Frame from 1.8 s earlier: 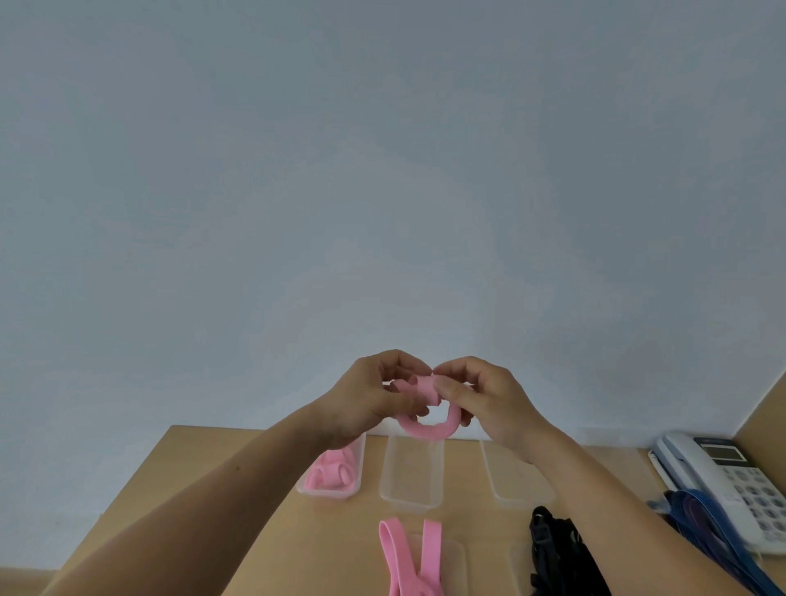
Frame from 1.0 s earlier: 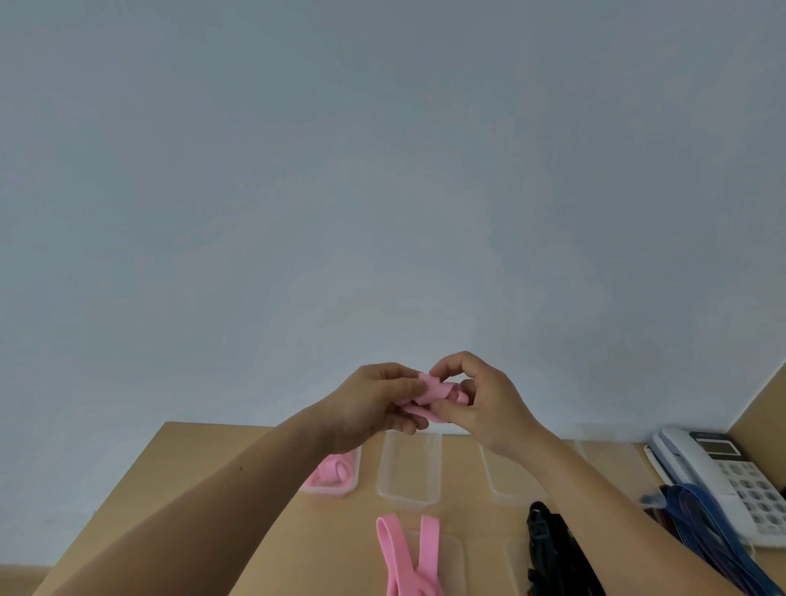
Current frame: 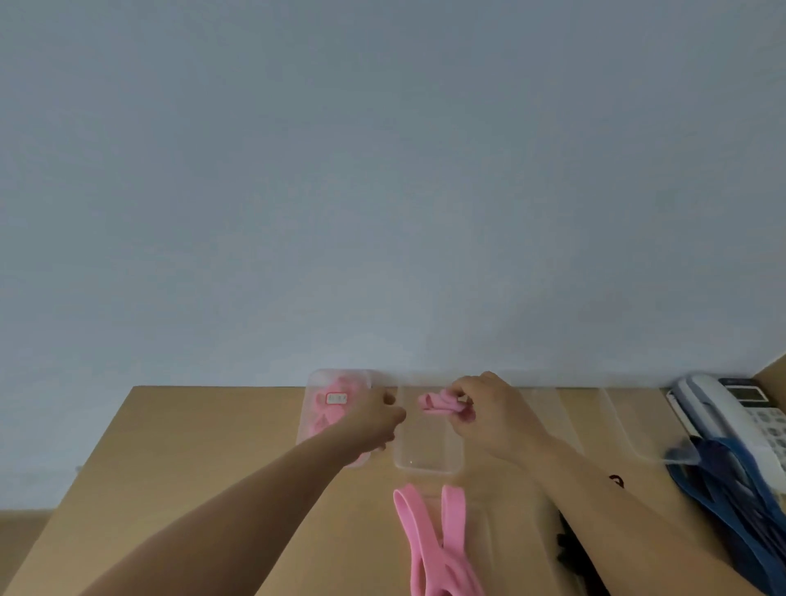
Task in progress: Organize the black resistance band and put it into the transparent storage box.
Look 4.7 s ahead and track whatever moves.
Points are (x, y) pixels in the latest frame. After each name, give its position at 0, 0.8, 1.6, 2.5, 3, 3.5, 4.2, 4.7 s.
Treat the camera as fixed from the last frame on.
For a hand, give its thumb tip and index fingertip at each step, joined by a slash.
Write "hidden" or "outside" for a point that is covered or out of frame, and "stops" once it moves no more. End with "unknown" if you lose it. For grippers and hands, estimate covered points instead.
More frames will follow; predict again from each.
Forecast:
pink resistance band: (442, 402) (421, 399) (433, 398) (435, 421) stops
pink resistance band: (418, 531) (418, 531) (418, 531) (432, 582) (445, 585) (492, 522) (504, 535) (496, 527)
left hand: (395, 416)/(398, 413) (402, 413)/(406, 407) (413, 410)/(417, 393) (422, 550)/(440, 531) (438, 590)/(459, 517) (506, 437)/(510, 414) (533, 385)/(558, 450) (542, 433)/(527, 429)
right hand: (458, 414)/(451, 401) (444, 429)/(436, 411) (446, 422)/(436, 399) outside (483, 558)/(496, 575) (569, 392)/(553, 421) (547, 410)/(563, 412) (547, 419)/(549, 429)

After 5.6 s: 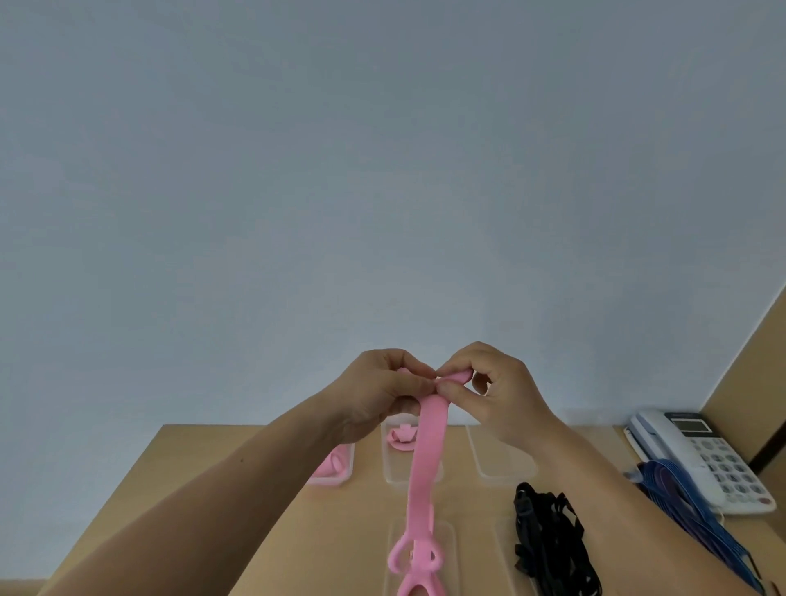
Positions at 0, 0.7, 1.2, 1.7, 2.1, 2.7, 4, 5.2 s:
pink resistance band: (425, 461) (444, 449) (435, 432) (433, 438) (442, 434) (429, 437) (442, 433) (441, 405)
left hand: (432, 392)/(431, 383) (435, 384)/(429, 382) (442, 372)/(433, 372) (432, 378)/(431, 363) (441, 386)/(436, 376) (442, 391)/(440, 374) (448, 392)/(442, 373) (439, 386)/(435, 372)
right hand: (438, 383)/(436, 379) (442, 380)/(444, 371) (451, 370)/(454, 351) (445, 371)/(445, 366) (444, 377)/(445, 369) (452, 381)/(449, 380) (444, 374)/(449, 357) (450, 378)/(452, 360)

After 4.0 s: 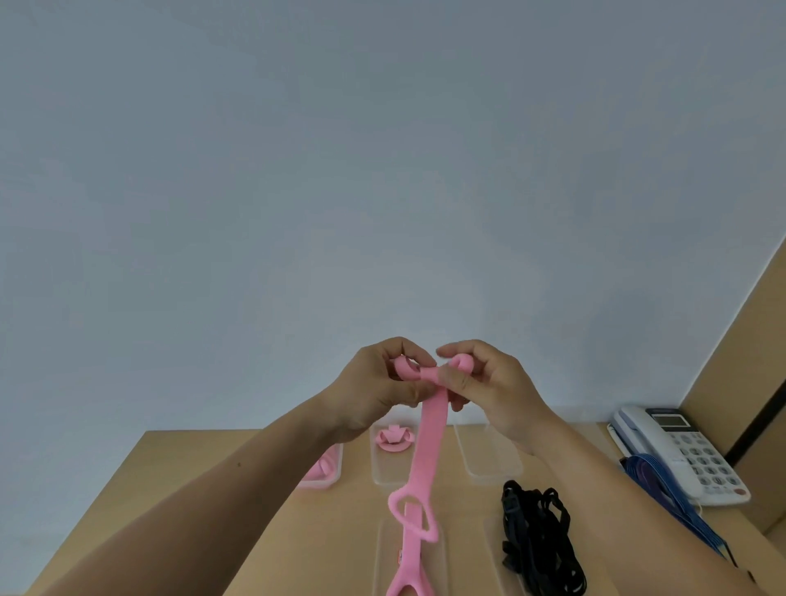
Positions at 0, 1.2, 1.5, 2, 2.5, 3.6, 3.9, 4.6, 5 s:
pink resistance band: (429, 433) (428, 405) (422, 415) (431, 414) (426, 414) (425, 403) (431, 406) (430, 402) (429, 399)
left hand: (435, 392)/(429, 373) (425, 386)/(421, 372) (427, 383)/(423, 367) (434, 372)/(432, 381) (431, 382)/(427, 362) (427, 394)/(425, 368) (425, 391)/(424, 379) (428, 380)/(425, 372) (427, 389)/(422, 365)
right hand: (430, 374)/(436, 357) (436, 378)/(438, 360) (434, 371)/(437, 370) (437, 381)/(439, 366) (434, 374)/(429, 364) (430, 373)/(429, 371) (430, 376)/(436, 371) (433, 390)/(436, 360) (432, 370)/(428, 369)

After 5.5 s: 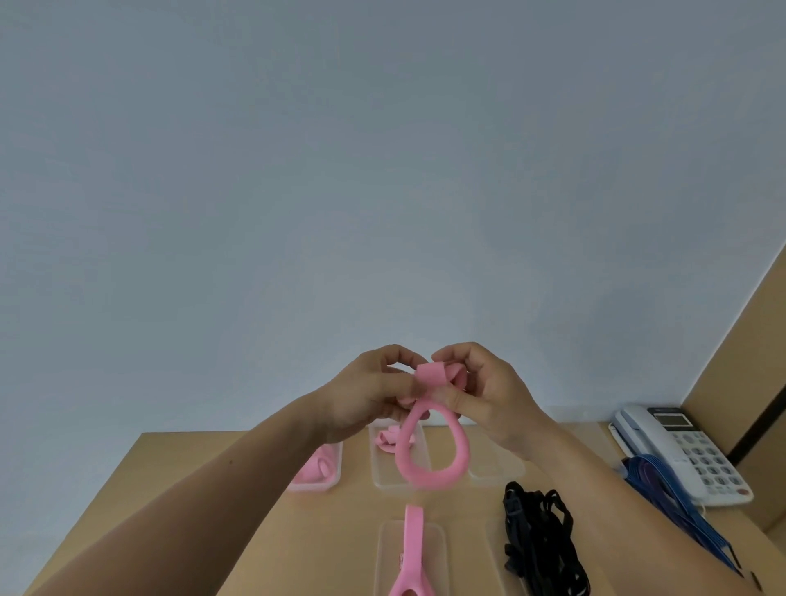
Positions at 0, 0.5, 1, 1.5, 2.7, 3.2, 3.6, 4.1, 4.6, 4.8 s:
pink resistance band: (432, 406) (422, 399) (434, 404) (434, 396) (426, 385) (429, 385) (424, 379) (423, 384) (410, 375) (403, 373)
left hand: (422, 394)/(424, 378) (425, 403)/(423, 378) (433, 419)/(426, 399) (429, 404)/(432, 382) (419, 397)/(431, 366) (429, 390)/(425, 370) (417, 372)/(405, 372) (422, 365)/(427, 379) (400, 379)/(416, 372) (400, 374)/(410, 369)
right hand: (433, 393)/(433, 363) (430, 376)/(428, 385) (431, 395)/(437, 387) (435, 412)/(435, 371) (430, 382)/(428, 365) (432, 369)/(429, 364) (431, 354)/(430, 361) (420, 369)/(420, 368) (436, 381)/(428, 364) (426, 372)/(426, 367)

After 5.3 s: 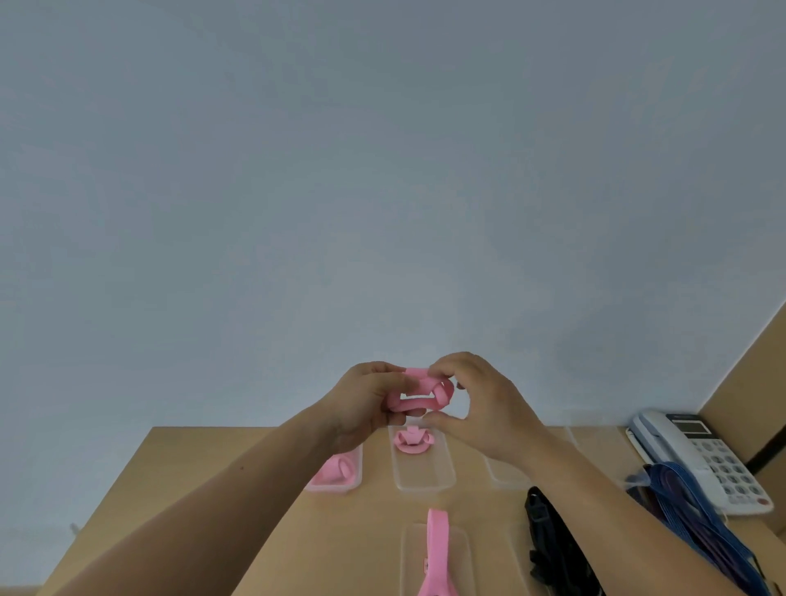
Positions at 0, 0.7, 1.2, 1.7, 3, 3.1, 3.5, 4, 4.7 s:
pink resistance band: (420, 388) (427, 438) (413, 448) (409, 449) (425, 450) (426, 451) (427, 445) (424, 459) (424, 459)
left hand: (413, 387)/(421, 390) (394, 439)/(395, 443) (397, 457)/(396, 438) (395, 449)/(400, 435) (413, 474)/(417, 463) (413, 473)/(419, 463) (418, 455)/(421, 436) (407, 529)/(417, 499) (409, 595)/(423, 561)
right hand: (424, 417)/(429, 379) (445, 450)/(453, 442) (427, 460)/(430, 447) (422, 448)/(408, 430) (444, 462)/(436, 448) (445, 469)/(436, 454) (447, 454)/(438, 438) (443, 533)/(443, 529) outside

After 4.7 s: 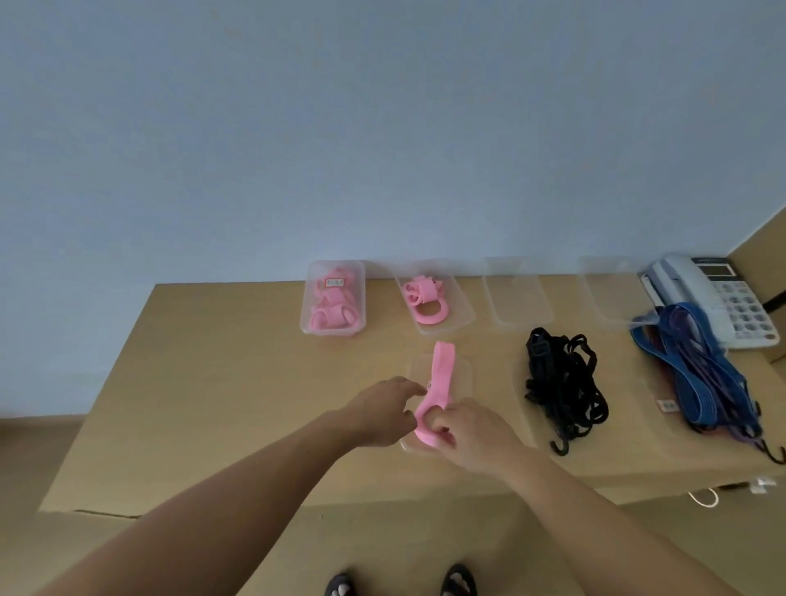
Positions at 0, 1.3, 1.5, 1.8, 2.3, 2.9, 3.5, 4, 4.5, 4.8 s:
pink resistance band: (436, 396) (468, 325) (459, 324) (478, 331) (464, 326) (489, 268) (470, 313) (479, 271) (471, 306) (482, 269)
left hand: (410, 413)/(424, 388) (511, 192)/(500, 217) (499, 214)/(493, 216) (513, 220)/(493, 248) (505, 221)/(507, 228) (513, 206)/(504, 176) (501, 209)/(499, 222) (507, 219)/(494, 210) (503, 231)/(490, 226) (494, 236)/(513, 218)
right hand: (437, 433)/(440, 439) (533, 171)/(511, 192) (524, 196)/(518, 218) (519, 208)/(527, 210) (517, 218)/(517, 216) (518, 198)/(524, 192) (517, 214)/(523, 202) (514, 223)/(523, 193) (509, 208)/(502, 202) (498, 221)/(501, 196)

